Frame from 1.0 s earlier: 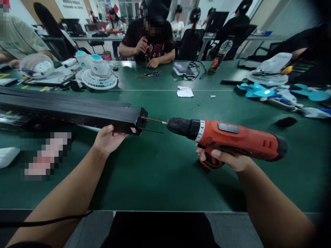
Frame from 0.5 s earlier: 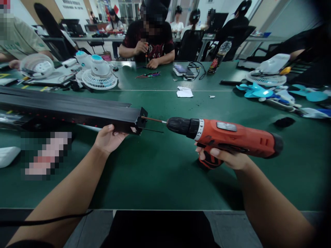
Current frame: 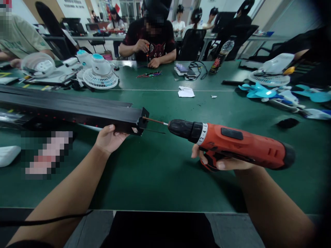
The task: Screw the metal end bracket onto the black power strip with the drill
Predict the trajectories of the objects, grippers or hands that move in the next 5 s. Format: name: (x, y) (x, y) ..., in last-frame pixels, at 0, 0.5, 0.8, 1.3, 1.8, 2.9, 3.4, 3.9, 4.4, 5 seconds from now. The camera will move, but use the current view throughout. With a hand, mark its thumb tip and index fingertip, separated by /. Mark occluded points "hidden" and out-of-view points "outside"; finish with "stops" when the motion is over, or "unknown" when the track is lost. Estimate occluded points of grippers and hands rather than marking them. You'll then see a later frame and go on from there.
right hand: (220, 172)/(196, 154) (218, 167)/(198, 150) (216, 168)/(198, 152) (212, 160)/(194, 144) (213, 160)/(199, 148) (214, 164)/(196, 150) (218, 164)/(198, 148) unknown

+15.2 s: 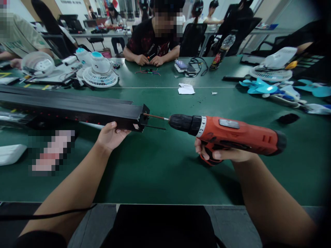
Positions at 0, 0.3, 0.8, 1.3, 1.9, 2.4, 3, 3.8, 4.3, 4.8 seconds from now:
left hand: (118, 122)/(116, 126) (117, 122)/(116, 125) (117, 122)/(116, 124) (117, 122)/(116, 124) (117, 120)/(121, 112) (117, 121)/(120, 111) (117, 120)/(119, 113) (117, 120)/(120, 110) stops

